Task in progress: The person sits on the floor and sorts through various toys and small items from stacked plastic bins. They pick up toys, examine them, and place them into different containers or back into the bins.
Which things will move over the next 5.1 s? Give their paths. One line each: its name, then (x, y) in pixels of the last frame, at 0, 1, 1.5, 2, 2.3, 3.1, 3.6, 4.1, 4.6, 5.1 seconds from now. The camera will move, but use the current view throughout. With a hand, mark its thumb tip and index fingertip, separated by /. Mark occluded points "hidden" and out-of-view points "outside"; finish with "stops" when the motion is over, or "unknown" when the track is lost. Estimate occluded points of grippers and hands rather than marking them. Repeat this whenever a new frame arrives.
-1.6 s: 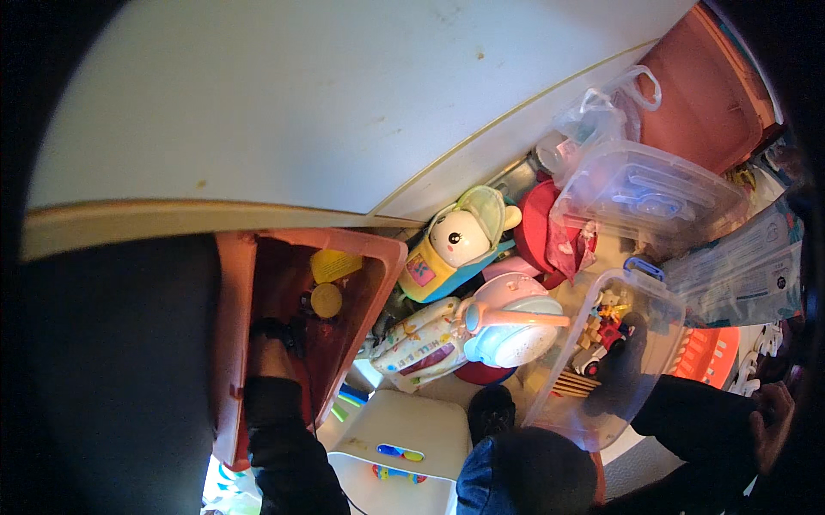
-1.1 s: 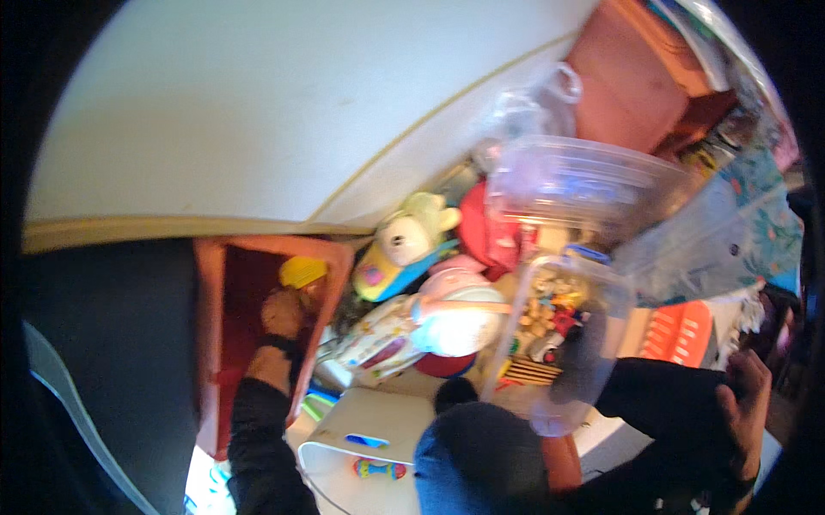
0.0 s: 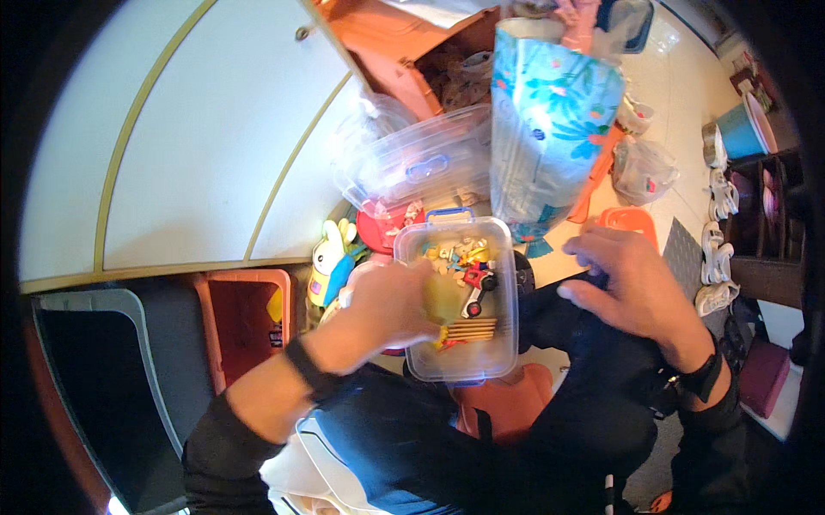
round yellow-lidded toy can: (441, 297) (487, 300) stops
small blue printed packet: (276, 337) (276, 337) (276, 337) (276, 337) (276, 337) (276, 337) (272, 332) (257, 352) (575, 15) hidden
left hand: (427, 329)/(418, 283) (471, 343)/(460, 328) (353, 375)/(349, 358) (283, 337)/(280, 335) (301, 339)/(281, 324) (294, 348)/(289, 339) (282, 333)/(276, 332) (314, 365)/(309, 348) (276, 337)/(275, 332) (290, 331)/(281, 331)
right hand: (571, 290)/(575, 252) (577, 292)/(580, 259) (591, 274)/(588, 241) (619, 261)/(625, 225) (619, 260)/(625, 224) (612, 260)/(622, 220) (608, 263)/(616, 222) (418, 353)/(403, 310) (592, 25)/outside (608, 62)/(591, 43)

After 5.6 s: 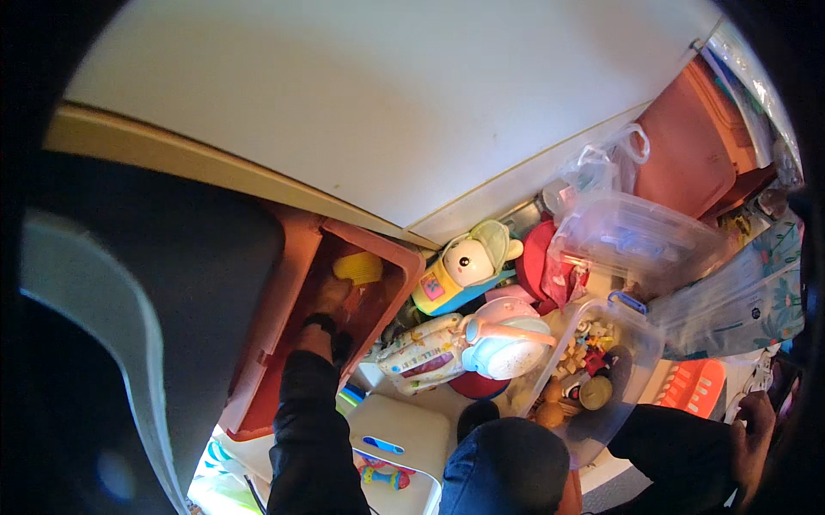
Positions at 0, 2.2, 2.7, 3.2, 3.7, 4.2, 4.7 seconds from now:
left hand: (352, 284)/(349, 277) (345, 258)/(344, 261) (324, 259)/(322, 261) (340, 257)/(339, 263) outside unknown

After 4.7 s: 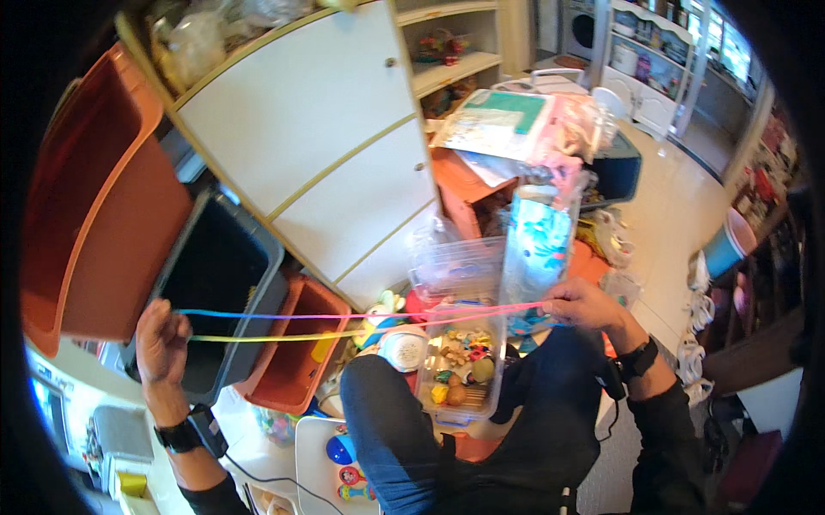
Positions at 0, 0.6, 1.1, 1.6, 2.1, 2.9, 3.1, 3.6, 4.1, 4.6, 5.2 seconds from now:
rainbow-colored string: (361, 322) (416, 335) (490, 341) (497, 376) (451, 405) (488, 299) (487, 309) (512, 283) (495, 303) (497, 317) (451, 392)
left hand: (160, 301)/(162, 322) (221, 359)/(216, 366) (483, 370)/(476, 355) (450, 389)/(453, 340) (441, 345)/(429, 364) (468, 316)/(466, 337) (468, 303)/(475, 326) (468, 293)/(461, 324) (423, 309)/(415, 333) (417, 323)/(420, 340) (438, 394)/(434, 411)
right hand: (542, 307)/(542, 318) (554, 272)/(545, 275) (526, 317)/(511, 313) (568, 332)/(559, 329) (573, 331)/(573, 283) (515, 229)/(504, 242) (523, 221)/(511, 234) (566, 216)/(571, 234) (575, 260)/(583, 279) (572, 299)/(578, 304) (466, 387)/(467, 398)

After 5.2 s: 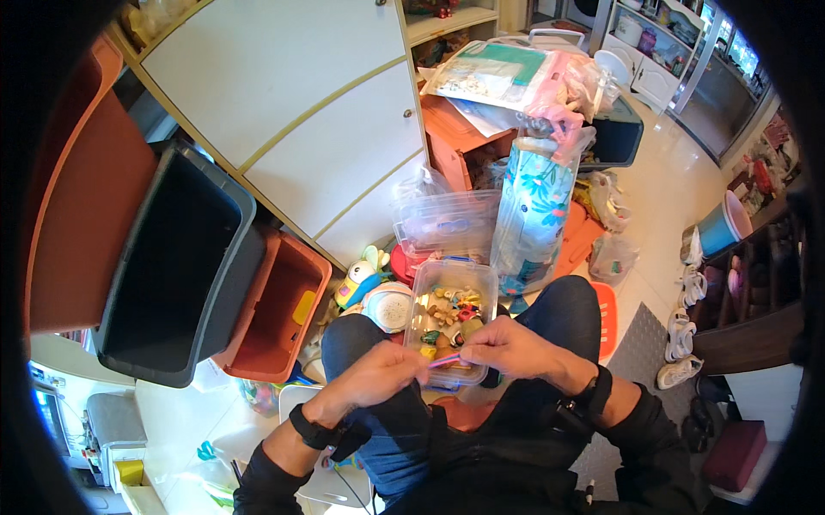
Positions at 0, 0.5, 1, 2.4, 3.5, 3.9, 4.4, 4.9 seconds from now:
rainbow-colored string: (445, 360) (447, 343) (458, 340) (456, 331) (460, 322) (459, 316) (471, 318) (466, 304)
left hand: (430, 362)/(426, 382) (441, 339)/(446, 354) (444, 341)/(448, 357) (454, 325)/(467, 325) (453, 316)/(463, 314) (451, 313)/(462, 313) (456, 315)/(466, 318) (434, 319)/(442, 325)
right hand: (461, 354)/(462, 366) (455, 358)/(460, 351) (458, 351)/(460, 345) (464, 329)/(458, 325) (475, 316)/(469, 314) (470, 323)/(468, 311) (477, 304)/(466, 310) (494, 285)/(488, 293)

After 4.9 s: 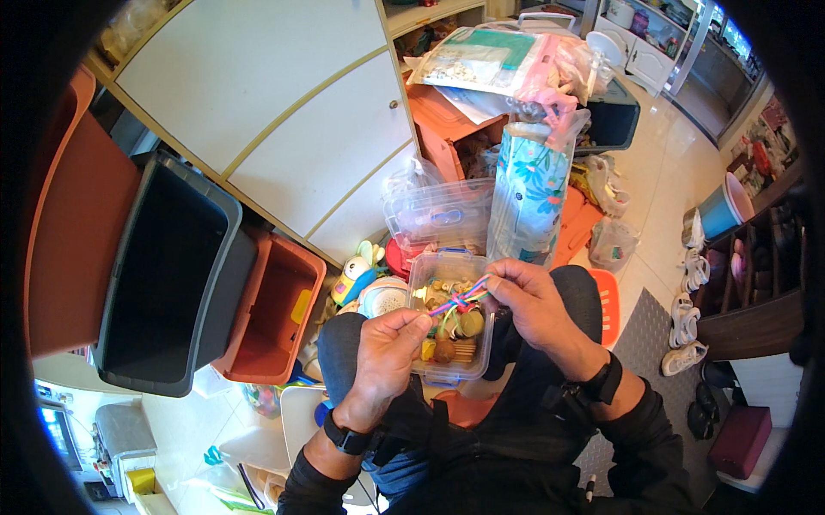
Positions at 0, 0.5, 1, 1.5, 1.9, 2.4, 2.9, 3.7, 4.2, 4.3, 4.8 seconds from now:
rainbow-colored string: (458, 303) (458, 346) (454, 318) hidden hidden hidden hidden hidden hidden hidden hidden
yellow ridged plastic toy: hidden hidden (217, 268) (217, 268) (217, 268) (225, 266) (232, 265) (212, 274) (428, 317) hidden hidden
left hand: (425, 319)/(434, 324) (437, 352)/(429, 340) (460, 305)/(451, 319) (444, 290)/(434, 277) (249, 346)/(253, 332) (194, 283)/(199, 291) (234, 272)/(228, 256) (200, 264)/(218, 263) (415, 339)/(420, 330) (402, 355)/(407, 342) (334, 391)/(342, 382)
right hand: (486, 281)/(480, 290) (480, 335)/(479, 332) (496, 321)/(497, 314) (514, 320)/(517, 321) (534, 290)/(530, 287) (549, 257)/(550, 257) (549, 264)/(548, 257) (472, 274)/(474, 277) (441, 331)/(433, 294) (457, 322)/(456, 297) (455, 329)/(448, 309)

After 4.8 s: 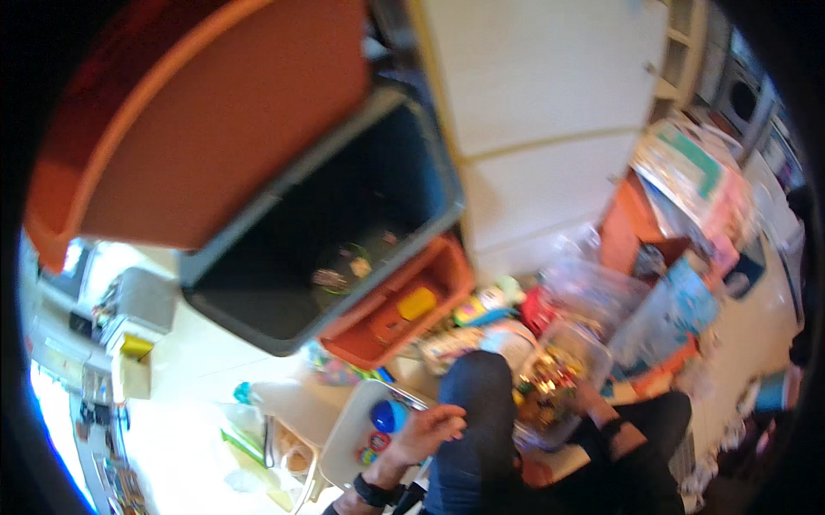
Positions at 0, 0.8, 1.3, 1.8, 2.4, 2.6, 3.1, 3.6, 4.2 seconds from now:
small clear plastic bag: (329, 279) hidden hidden (350, 217) (552, 356) (583, 370) (599, 365) (582, 352) hidden
left hand: (456, 422)/(462, 413) (360, 225)/(362, 238) (341, 293)/(341, 283) (355, 221)/(357, 228) (530, 383)/(533, 376) (549, 394)/(553, 377) (534, 376)/(531, 372) (518, 375)/(520, 337) (370, 346)/(374, 327)
right hand: (557, 400)/(558, 379) (612, 385)/(614, 368) (623, 384)/(623, 374) (612, 388)/(613, 372) (565, 358)/(551, 350) (577, 359)/(571, 354) (609, 348)/(599, 352) (610, 339)/(605, 341) (557, 411)/(557, 401)

